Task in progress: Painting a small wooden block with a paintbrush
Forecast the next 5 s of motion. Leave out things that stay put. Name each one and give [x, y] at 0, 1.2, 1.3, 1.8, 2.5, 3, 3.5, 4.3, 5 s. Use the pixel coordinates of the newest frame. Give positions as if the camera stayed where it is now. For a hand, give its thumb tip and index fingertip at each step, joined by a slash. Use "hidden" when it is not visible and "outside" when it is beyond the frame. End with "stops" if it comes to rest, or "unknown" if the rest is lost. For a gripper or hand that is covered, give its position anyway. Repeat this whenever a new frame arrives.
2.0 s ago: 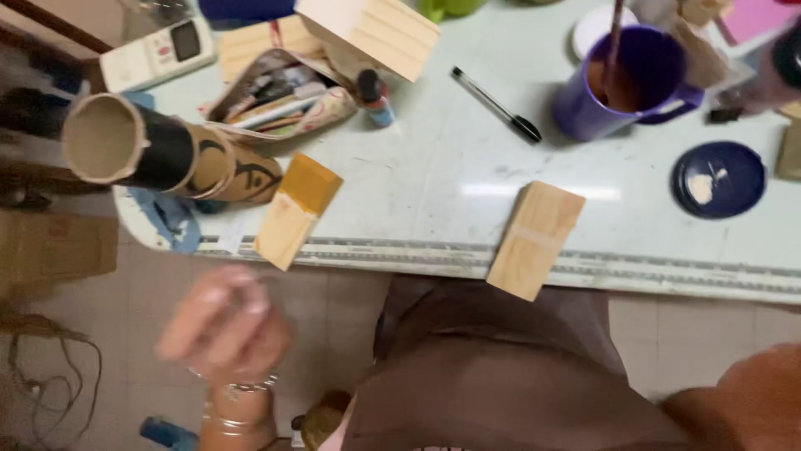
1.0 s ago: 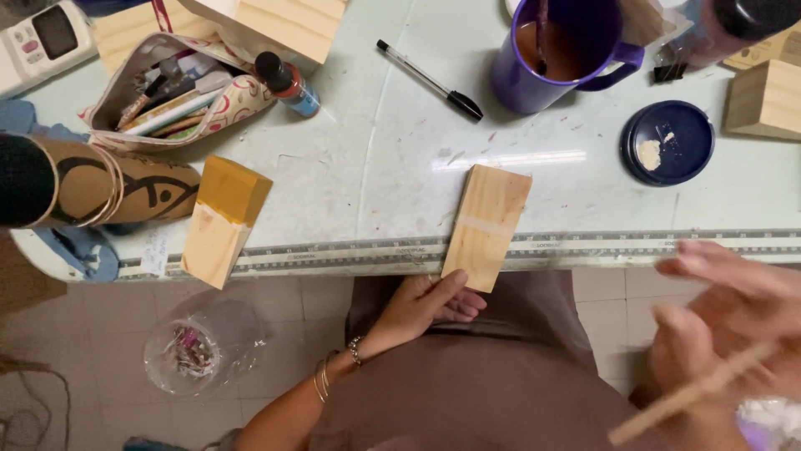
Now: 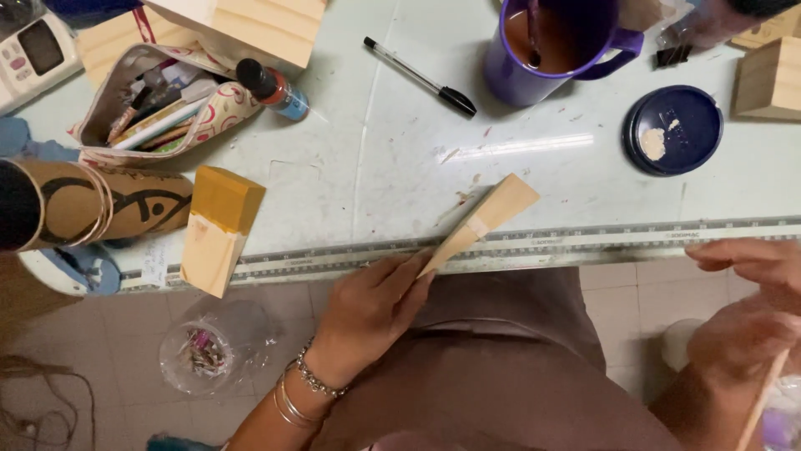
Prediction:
wooden wedge block with tape strip: [483, 222] [544, 194] [548, 194] [510, 192] [463, 193] [426, 189] [424, 184] [469, 185] [557, 226]
long light wooden paintbrush: [766, 395] outside outside [752, 145] [648, 288] [635, 301] [633, 297] [644, 301] [600, 293]
left hand: [428, 277]/[429, 255] [464, 233]/[459, 210] [464, 235]/[463, 213] [471, 236]/[468, 224] [462, 236]/[470, 222] [462, 239]/[466, 223] [457, 237]/[466, 220] [455, 235]/[466, 220] [470, 239]/[470, 225]
right hand: [782, 324]/[745, 273] [762, 130]/[754, 135] [737, 125]/[737, 128] [760, 155]/[745, 148] [569, 252]/[564, 254] [551, 255]/[545, 261] [548, 252]/[551, 250] [558, 262]/[554, 274] [562, 247]/[561, 244]

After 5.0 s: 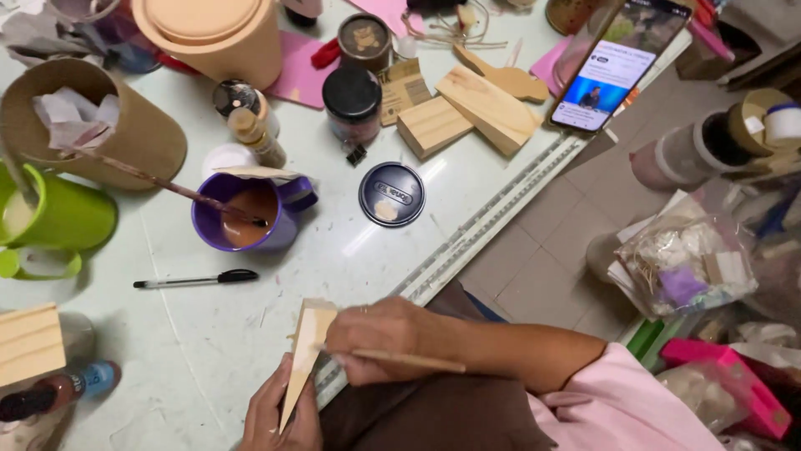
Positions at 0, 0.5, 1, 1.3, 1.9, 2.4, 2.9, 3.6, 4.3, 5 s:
wooden wedge block with tape strip: [307, 351] [300, 344] stops
long light wooden paintbrush: [390, 358] [420, 388] [434, 179] [430, 165] [403, 197] [409, 340] [397, 313] [398, 354] [412, 330] [379, 320]
left hand: [303, 370]/[290, 364] [294, 364]/[278, 363] stops
right hand: [342, 346]/[333, 349] [341, 381]/[331, 374] [394, 191]/[400, 193] [386, 187]/[392, 185] [382, 203]/[390, 202] [352, 342]/[358, 337] [354, 321]/[367, 314] [341, 358]/[348, 349] [356, 325]/[362, 318] [338, 329]/[343, 321]

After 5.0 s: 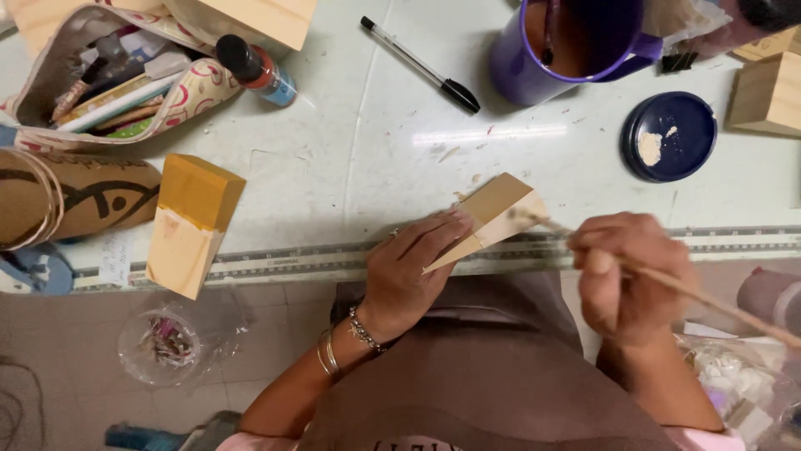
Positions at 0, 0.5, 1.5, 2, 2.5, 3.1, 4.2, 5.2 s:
long light wooden paintbrush: [663, 278] [791, 151] [681, 303] [660, 332] [668, 292] [681, 262] [670, 300] [670, 287]
right hand: [594, 249]/[594, 245] [751, 138]/[741, 137] [618, 257]/[599, 266] [584, 280]/[574, 296] [594, 255]/[579, 260] [620, 241]/[604, 245] [595, 258]/[599, 260] [602, 257]/[607, 250]

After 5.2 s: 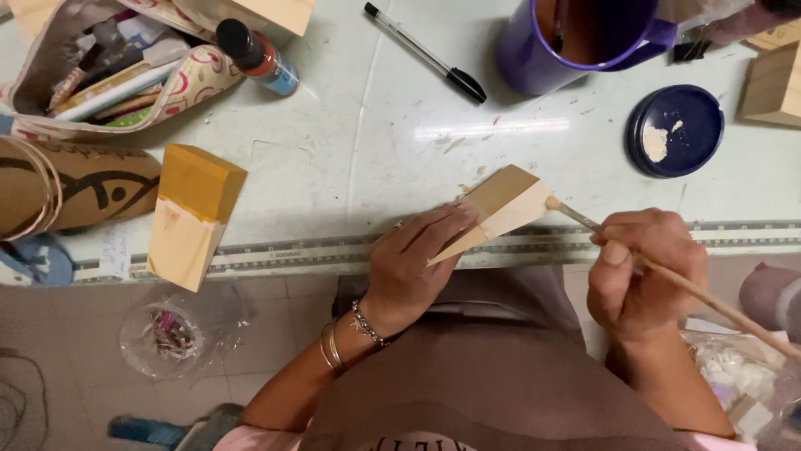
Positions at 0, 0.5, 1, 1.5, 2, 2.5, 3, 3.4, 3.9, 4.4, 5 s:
wooden wedge block with tape strip: [497, 210] [479, 211] [468, 214] [475, 214] [476, 211] [483, 218] [488, 228] [488, 232] [487, 231] stops
long light wooden paintbrush: [680, 282] [745, 204] [799, 135] [800, 132] [771, 146] [682, 280] [686, 298] [686, 316] [683, 317] [630, 347] [652, 350]
left hand: [455, 234]/[467, 214] [465, 228]/[448, 208] [448, 220]/[433, 212] [452, 233]/[452, 212] [456, 227]/[459, 216] [450, 226]/[465, 238] [458, 242]/[482, 236] [461, 244]/[485, 241] [457, 243]/[483, 238] [452, 237]/[473, 241] [450, 233]/[468, 243]
right hand: [609, 251]/[615, 243] [756, 204]/[732, 199] [761, 128]/[748, 137] [749, 124]/[740, 128] [793, 141]/[766, 149] [642, 264]/[629, 248] [614, 257]/[591, 249] [595, 269]/[591, 255] [601, 274]/[600, 260] [560, 291]/[552, 290] [577, 301]/[566, 286]

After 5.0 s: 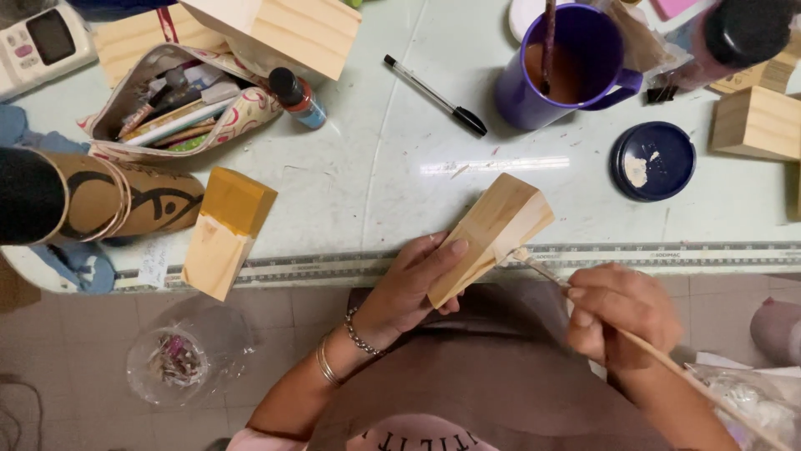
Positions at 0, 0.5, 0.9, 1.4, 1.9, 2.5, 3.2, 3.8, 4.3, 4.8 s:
long light wooden paintbrush: [651, 351] [686, 305] [707, 276] [712, 284] [686, 333] [701, 314] [694, 310] [715, 301] outside [793, 161]
left hand: [463, 244]/[478, 256] [465, 247]/[481, 251] [468, 251]/[487, 252] [473, 255]/[493, 248] [473, 256]/[489, 252] [474, 257]/[489, 254] [476, 255]/[490, 250] [475, 254]/[492, 248] [476, 256]/[454, 235] [470, 253]/[447, 233]
right hand: [579, 307]/[569, 294] [623, 273]/[608, 271] [644, 251]/[650, 251] [643, 262]/[637, 258] [598, 261]/[607, 267] [620, 280]/[604, 273] [623, 280]/[613, 267] [643, 276]/[640, 270] [774, 190]/[761, 196] [702, 161]/[689, 167]

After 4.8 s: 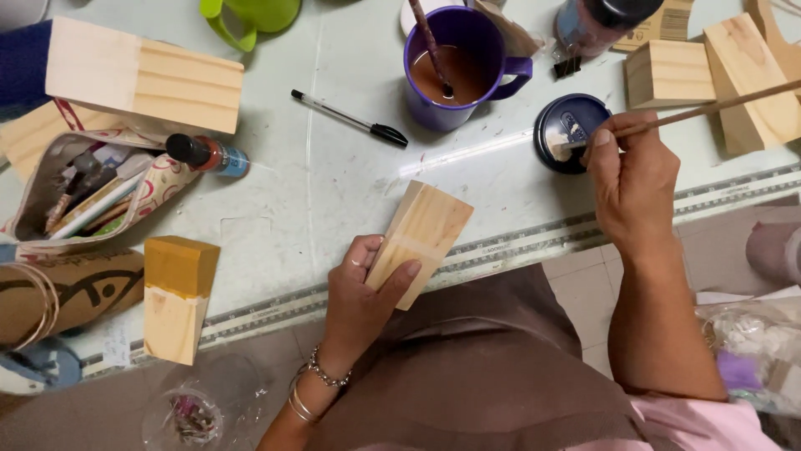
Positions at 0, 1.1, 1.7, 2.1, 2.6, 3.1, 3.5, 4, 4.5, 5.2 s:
long light wooden paintbrush: [688, 115] [546, 255] [554, 250] [534, 316] [539, 247] [546, 270] [520, 318] [537, 339] [529, 336] [555, 301]
right hand: [608, 131]/[602, 138] [477, 246]/[472, 238] [481, 236]/[482, 227] [464, 279]/[463, 261] [471, 247]/[464, 242] [465, 252]/[463, 244] [466, 285]/[465, 269] [487, 310]/[482, 292] [476, 305]/[475, 285] [506, 286]/[496, 267]

